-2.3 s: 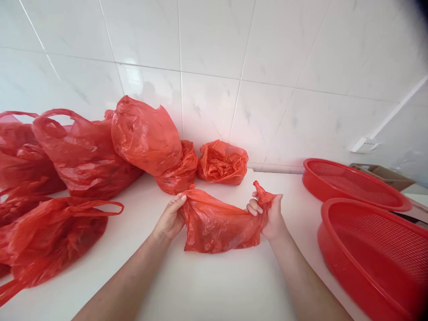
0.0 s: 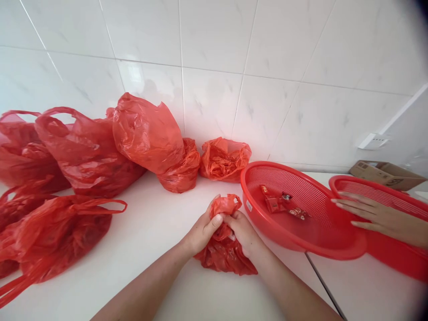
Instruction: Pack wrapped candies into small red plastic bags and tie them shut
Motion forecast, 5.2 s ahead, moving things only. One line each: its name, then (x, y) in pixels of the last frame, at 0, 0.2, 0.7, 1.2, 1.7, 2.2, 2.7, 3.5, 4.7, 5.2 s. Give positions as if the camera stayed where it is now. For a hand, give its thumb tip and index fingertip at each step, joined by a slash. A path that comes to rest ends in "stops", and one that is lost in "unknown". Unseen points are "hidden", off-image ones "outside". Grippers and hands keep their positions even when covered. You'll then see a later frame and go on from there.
small filled red plastic bag: (224, 243) (230, 237) (227, 238) (223, 236) (226, 239) (222, 239) (221, 232) (199, 224) (176, 236) hidden
left hand: (221, 215)/(222, 201) (231, 234)/(217, 196) (214, 209)/(214, 212) (210, 203)/(207, 211) (227, 228)/(217, 225) (206, 221)/(206, 223) (200, 207)/(205, 204) (159, 196)/(163, 196) (162, 224)/(183, 217) unknown
right hand: (220, 212)/(223, 222) (228, 205)/(233, 219) (232, 210)/(231, 222) (222, 225)/(220, 206) (225, 211)/(226, 217) (224, 220)/(220, 214) (234, 206)/(232, 206) (232, 226)/(234, 225) (216, 227)/(213, 223) (217, 227)/(212, 224)

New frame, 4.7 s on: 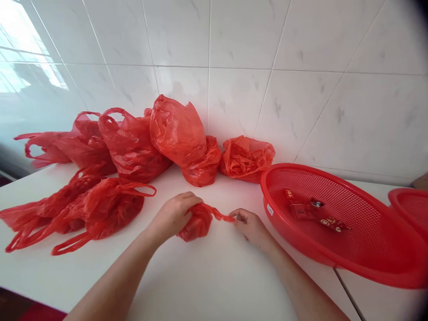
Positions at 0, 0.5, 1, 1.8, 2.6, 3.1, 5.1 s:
right hand: (233, 222)/(231, 217) (234, 222)/(230, 219) (235, 223)/(230, 219) (242, 222)/(237, 213) (239, 217)/(238, 213) (279, 250)/(281, 257) unknown

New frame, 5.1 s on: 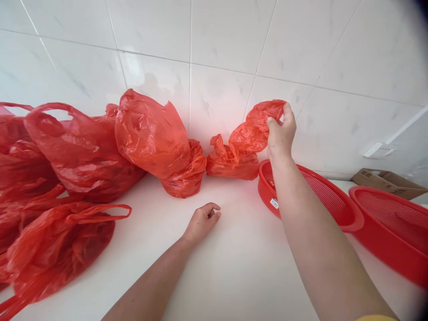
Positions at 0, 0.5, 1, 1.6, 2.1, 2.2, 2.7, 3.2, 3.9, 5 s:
small red plastic bag with handles: hidden (244, 155) (271, 222) (291, 232) (247, 247) (248, 253) (229, 224) (232, 222) (240, 238) (234, 266)
left hand: (219, 213)/(220, 212) (241, 198)/(248, 187) (240, 188)/(246, 180) (234, 215)/(242, 207) unknown

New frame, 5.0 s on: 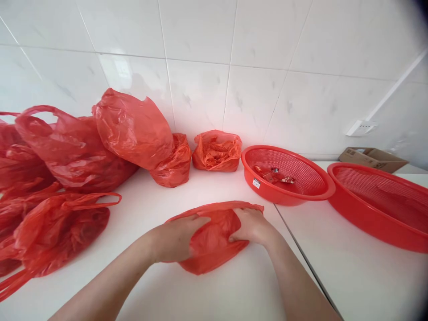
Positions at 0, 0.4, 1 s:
small red plastic bag with handles: (214, 237) (216, 233) (210, 227)
left hand: (193, 248)/(213, 225) (204, 222)/(215, 213) (190, 204)/(189, 205)
right hand: (230, 242)/(228, 215) (223, 226)/(226, 224) (258, 190)/(257, 186)

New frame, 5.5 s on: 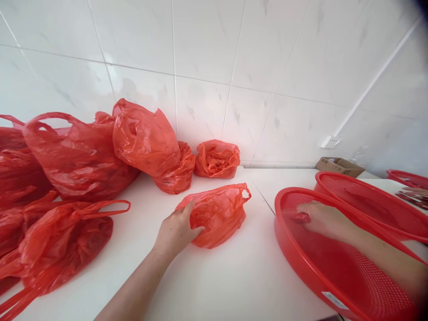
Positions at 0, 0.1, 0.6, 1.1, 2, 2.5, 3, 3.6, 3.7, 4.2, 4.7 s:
small red plastic bag with handles: (215, 216) (216, 217) (220, 220) (218, 223) (219, 223) (219, 224) (209, 221) (218, 205) (221, 204) (212, 209) (208, 209)
handful of wrapped candies: (300, 217) (303, 218) (275, 208) (243, 197) (213, 216) (213, 216) (211, 216) (218, 201) (221, 199) (212, 205) (208, 206)
left hand: (200, 226)/(194, 202) (197, 227)/(196, 204) (190, 212)/(193, 201) (190, 211)/(188, 197) (191, 212)/(195, 204) (188, 211)/(190, 201) (181, 200)/(181, 196) (197, 191)/(195, 188) (195, 186)/(194, 183) (183, 207)/(179, 197) (198, 216)/(200, 212)

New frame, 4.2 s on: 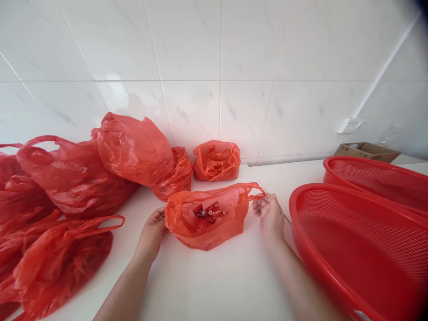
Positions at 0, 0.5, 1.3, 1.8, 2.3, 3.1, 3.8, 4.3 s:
small red plastic bag with handles: (207, 218) (204, 219) (208, 217) (209, 217) (210, 219) (212, 221) (210, 250) (214, 259)
left hand: (176, 218)/(173, 208) (193, 228)/(195, 223) (187, 222)/(194, 208) (177, 213)/(179, 207) (183, 219)/(183, 222) (191, 232)/(187, 204) (191, 220)/(189, 231) (207, 237)/(204, 227)
right hand: (267, 195)/(258, 200) (223, 221)/(222, 210) (239, 203)/(241, 189) (259, 192)/(250, 189) (246, 198)/(245, 197) (242, 221)/(240, 188) (214, 244)/(211, 214) (200, 246)/(202, 235)

